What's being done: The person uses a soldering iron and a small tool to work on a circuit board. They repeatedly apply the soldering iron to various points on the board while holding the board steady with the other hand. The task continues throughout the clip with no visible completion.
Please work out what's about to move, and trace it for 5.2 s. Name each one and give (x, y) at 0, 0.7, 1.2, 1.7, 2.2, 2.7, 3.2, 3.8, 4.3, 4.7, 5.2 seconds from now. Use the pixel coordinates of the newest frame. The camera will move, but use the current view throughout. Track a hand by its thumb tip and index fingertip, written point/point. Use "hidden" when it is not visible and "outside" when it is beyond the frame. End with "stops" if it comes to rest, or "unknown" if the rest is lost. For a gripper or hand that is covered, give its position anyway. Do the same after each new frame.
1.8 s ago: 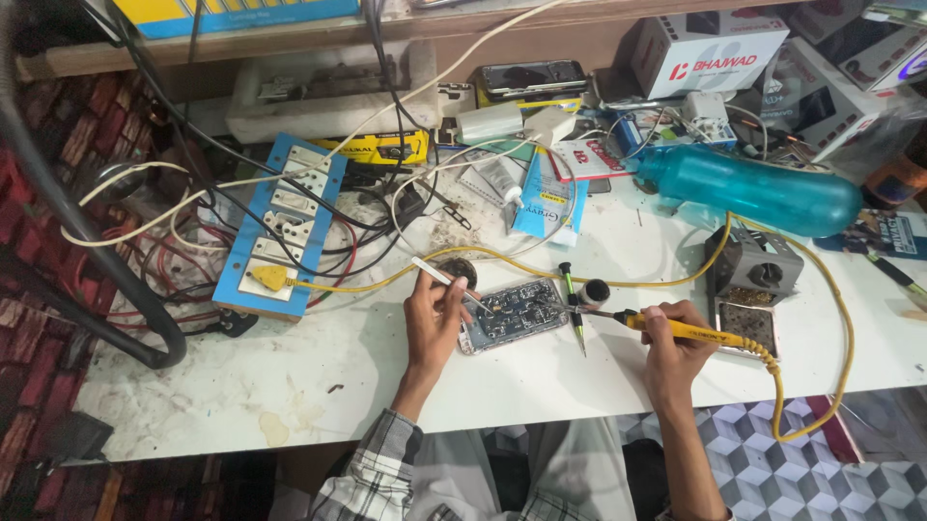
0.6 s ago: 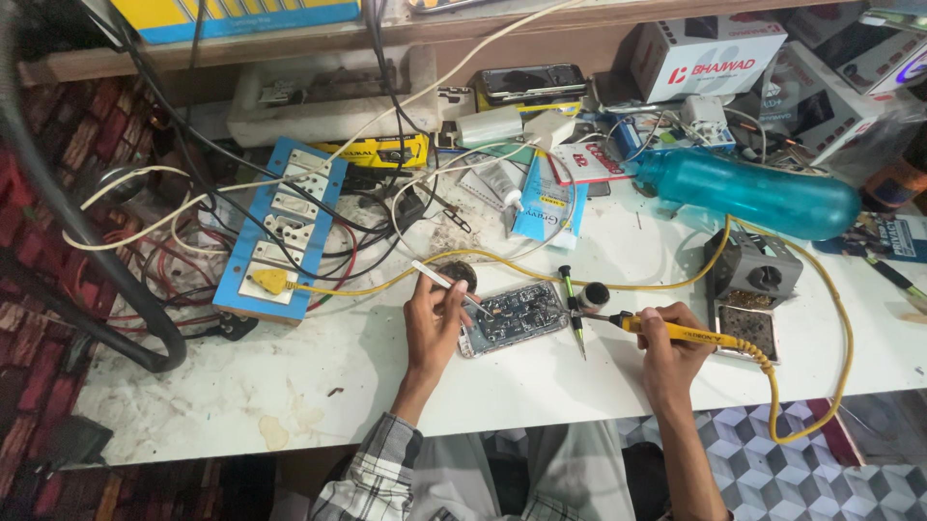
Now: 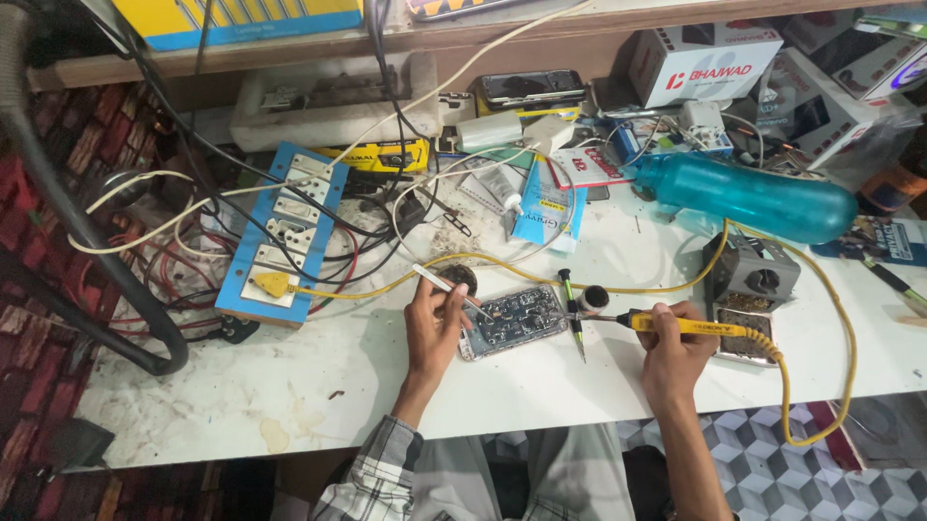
yellow soldering iron: (678, 324) (672, 327) (671, 328) (665, 313) (657, 274) (664, 275) (668, 297) (672, 311) (645, 320) stops
right hand: (661, 307)/(659, 325) (651, 310)/(646, 321) (651, 311)/(646, 323) (641, 297)/(640, 311) (627, 265)/(632, 285) (635, 265)/(637, 285) (644, 283)/(643, 303) (651, 295)/(652, 315) (621, 301)/(621, 318) stops

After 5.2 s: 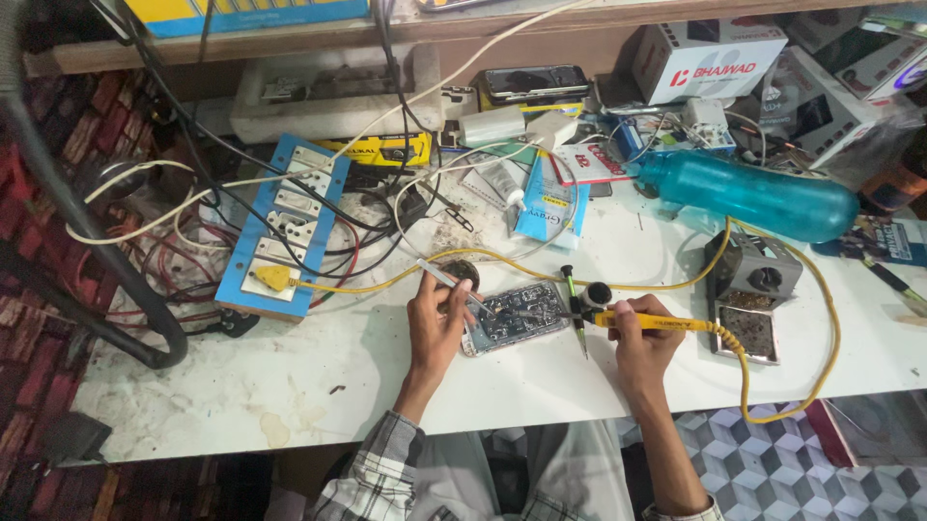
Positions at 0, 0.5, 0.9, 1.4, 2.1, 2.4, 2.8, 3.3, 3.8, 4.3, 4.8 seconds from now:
yellow soldering iron: (646, 321) (643, 323) (641, 324) (639, 324) (639, 325) (641, 325) (646, 324) (672, 322) (678, 328) stops
right hand: (622, 303)/(617, 316) (618, 307)/(614, 317) (617, 307)/(612, 319) (614, 307)/(609, 318) (614, 308)/(608, 317) (618, 307)/(612, 316) (624, 306)/(618, 318) (651, 299)/(644, 314) (661, 309)/(656, 324) stops

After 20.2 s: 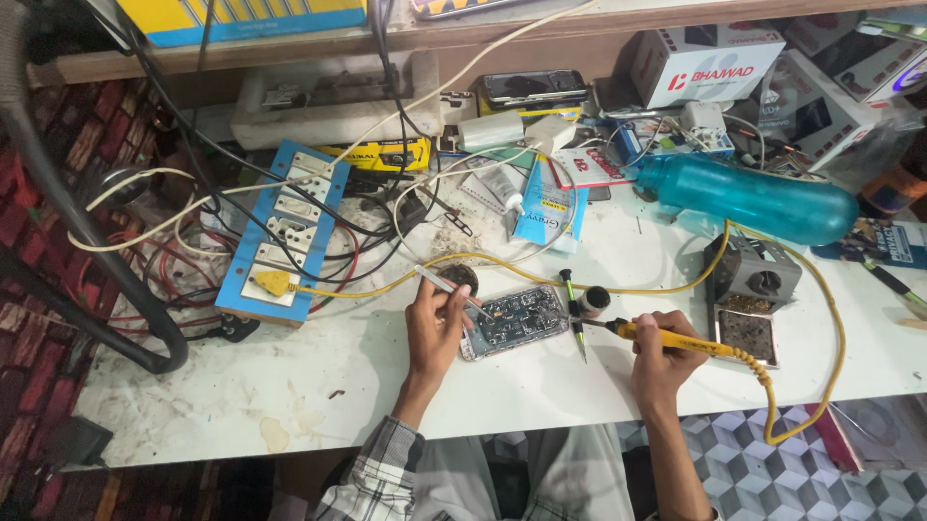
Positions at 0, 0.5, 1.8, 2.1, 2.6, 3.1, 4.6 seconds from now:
yellow soldering iron: (668, 339) (673, 337) (670, 339) (669, 340) (658, 336) (643, 337) (654, 336)
right hand: (647, 316)/(641, 329) (653, 315)/(648, 328) (649, 316)/(645, 330) (649, 318)/(644, 330) (636, 319)/(632, 331) (616, 321)/(611, 328) (630, 318)/(625, 327)

